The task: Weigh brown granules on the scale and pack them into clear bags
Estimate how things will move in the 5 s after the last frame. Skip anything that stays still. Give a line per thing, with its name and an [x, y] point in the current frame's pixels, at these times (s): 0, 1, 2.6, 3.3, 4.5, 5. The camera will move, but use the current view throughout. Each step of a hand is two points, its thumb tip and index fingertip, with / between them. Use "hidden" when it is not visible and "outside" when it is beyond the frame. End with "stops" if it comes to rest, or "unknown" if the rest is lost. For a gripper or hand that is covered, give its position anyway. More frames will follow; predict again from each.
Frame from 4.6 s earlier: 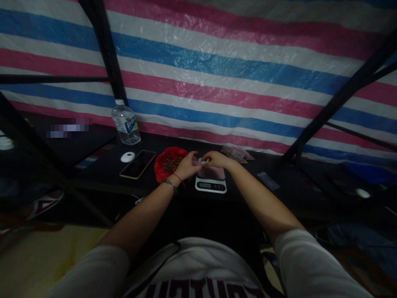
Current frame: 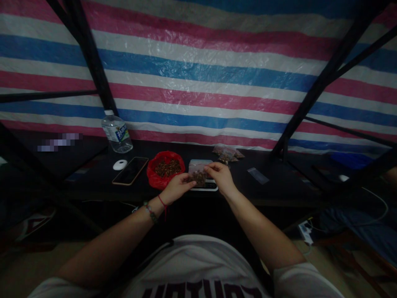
small clear zip bag: [198, 175] [195, 179] [196, 176] [241, 164] stops
small clear measuring cup: [226, 168] [226, 168] [226, 168] [228, 165] [175, 164] [168, 169]
left hand: [198, 182]/[198, 178] [191, 175]/[190, 174] [187, 170]/[187, 169] [158, 167]/[162, 166] [156, 169]/[154, 170] [153, 157]/[162, 157]
right hand: [204, 168]/[204, 169] [199, 175]/[199, 174] [197, 182]/[195, 173] [225, 167]/[229, 158] [179, 163]/[178, 164] [169, 173]/[165, 171]

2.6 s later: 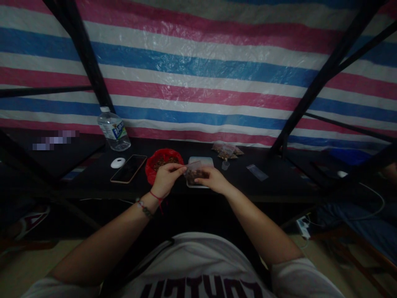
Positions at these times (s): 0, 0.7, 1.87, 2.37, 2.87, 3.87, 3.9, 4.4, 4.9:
small clear zip bag: [195, 174] [240, 161] stops
small clear measuring cup: [226, 165] [227, 162] [173, 162] [165, 166] [163, 163] [175, 166] [175, 166] [171, 169] hidden
red plastic bag of brown granules: [163, 165] [166, 167] [166, 169] [164, 168] [168, 167] stops
left hand: [186, 168]/[186, 167] [157, 165]/[161, 164] [155, 167]/[153, 168] [151, 155]/[161, 154] [156, 157]/[162, 157] [158, 156]/[165, 156] [157, 156]/[165, 156] [148, 161]/[159, 158] unknown
right hand: [196, 179]/[194, 170] [224, 164]/[228, 155] [178, 160]/[177, 161] [168, 171]/[164, 168] [164, 169]/[160, 166] [179, 170]/[174, 169] [179, 171]/[174, 169] [174, 174]/[168, 172] [170, 170]/[166, 169]

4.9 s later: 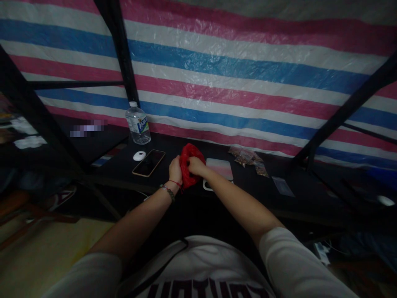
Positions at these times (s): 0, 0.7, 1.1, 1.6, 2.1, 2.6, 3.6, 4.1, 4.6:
small clear measuring cup: hidden hidden hidden [192, 157] [192, 157] [193, 158] [221, 164] stops
right hand: [187, 169]/[183, 167] [186, 167]/[182, 165] [185, 166]/[183, 160] [190, 162]/[192, 155] stops

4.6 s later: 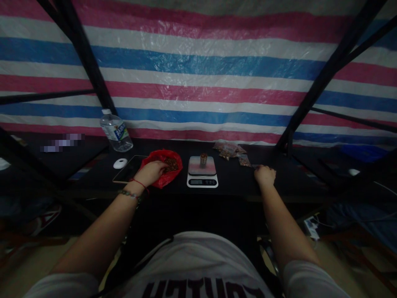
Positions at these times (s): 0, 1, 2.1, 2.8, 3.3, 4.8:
pinch of brown granules: hidden hidden [174, 163] [189, 160] [196, 164] [196, 164]
left hand: [164, 169]/[168, 167] [171, 169]/[175, 165] [173, 164]/[175, 163] [188, 163]/[190, 161] [196, 167]/[199, 163] [193, 159]/[193, 157]

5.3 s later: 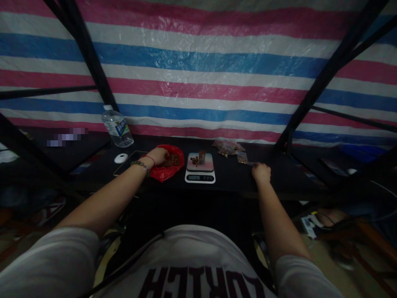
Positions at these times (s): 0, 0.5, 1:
small clear zip bag: [254, 165] [228, 163] [188, 161]
left hand: [167, 160]/[170, 159] [178, 149]/[179, 153] [181, 161]/[181, 164]

